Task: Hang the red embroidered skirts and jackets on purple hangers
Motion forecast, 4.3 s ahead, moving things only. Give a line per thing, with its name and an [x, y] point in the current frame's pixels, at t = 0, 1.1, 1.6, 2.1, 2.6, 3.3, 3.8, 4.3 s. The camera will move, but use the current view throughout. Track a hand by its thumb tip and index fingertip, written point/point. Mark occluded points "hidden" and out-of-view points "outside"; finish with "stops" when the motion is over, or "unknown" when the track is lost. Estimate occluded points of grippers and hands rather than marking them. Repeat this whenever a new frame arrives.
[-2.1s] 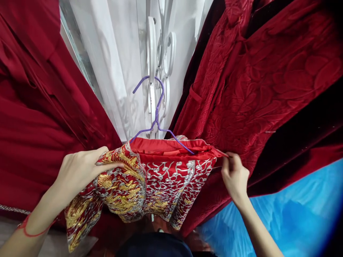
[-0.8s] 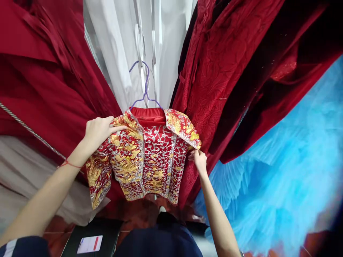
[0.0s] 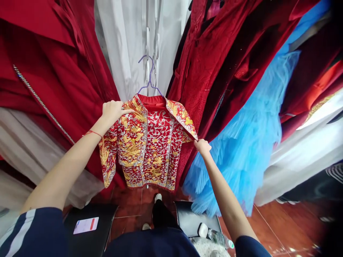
red and gold embroidered jacket: [138, 132] [139, 132] [139, 130] [143, 134] [142, 132] [150, 128] [142, 121] [149, 121]
right hand: [195, 141]/[199, 143] [199, 148]/[199, 148] [190, 151]/[193, 150] [166, 159]/[165, 162] [173, 118]/[186, 115] [164, 110]/[161, 111] [175, 111]/[172, 116] [151, 135]/[148, 138]

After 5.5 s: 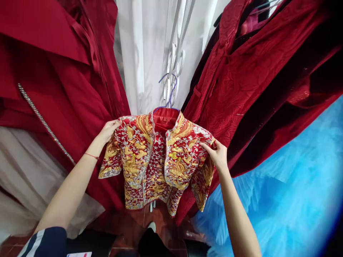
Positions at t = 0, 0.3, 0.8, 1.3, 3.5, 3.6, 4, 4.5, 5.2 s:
red and gold embroidered jacket: [158, 148] [165, 150] [170, 147] [167, 144] [169, 153] stops
left hand: [122, 121]/[125, 124] [136, 121]/[134, 117] [171, 132]/[169, 132] [181, 140]/[179, 132] [153, 191]/[153, 187] unknown
right hand: [202, 143]/[204, 140] [193, 143]/[203, 134] [179, 140]/[184, 142] [201, 146]/[199, 154] [166, 187]/[169, 196] [165, 187]/[170, 198] [162, 189]/[164, 195] unknown

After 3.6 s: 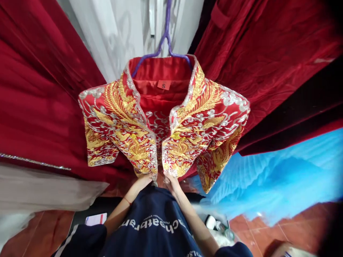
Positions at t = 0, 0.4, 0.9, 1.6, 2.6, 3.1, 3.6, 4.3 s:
red and gold embroidered jacket: [165, 128] [164, 129] [165, 128] [164, 130] [162, 132] [162, 130] [161, 131] [156, 128]

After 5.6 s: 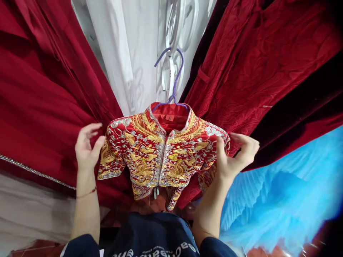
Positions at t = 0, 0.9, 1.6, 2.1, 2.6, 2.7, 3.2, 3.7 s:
left hand: [103, 136]/[101, 127] [132, 123]/[125, 123] [129, 124]/[120, 121] [141, 175]/[132, 168] [139, 181]/[135, 177] [139, 183]/[135, 179] [141, 184]/[139, 180] [141, 185]/[139, 181]
right hand: [215, 138]/[223, 135] [200, 125]/[201, 125] [205, 124]/[209, 129] [183, 175]/[188, 170] [183, 182]/[185, 184] [173, 174]/[172, 175] [170, 135]/[170, 139] [170, 142]/[168, 137]

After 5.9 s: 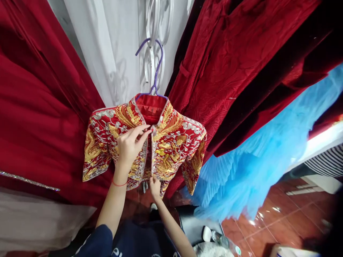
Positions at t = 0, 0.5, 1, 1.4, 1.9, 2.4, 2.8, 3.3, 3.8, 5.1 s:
red and gold embroidered jacket: [153, 143] [153, 142] [153, 142] [154, 135] [157, 133] [184, 136] [189, 138] [208, 152] [183, 197] outside

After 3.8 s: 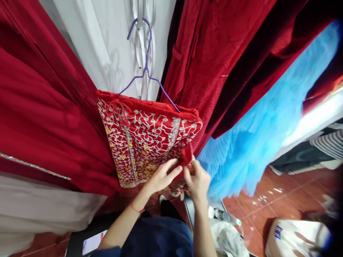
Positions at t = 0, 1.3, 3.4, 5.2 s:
red and gold embroidered jacket: [183, 171] outside outside outside
left hand: [178, 165]/[181, 162] outside outside unknown
right hand: [188, 165]/[188, 167] [155, 254]/[144, 239] outside outside

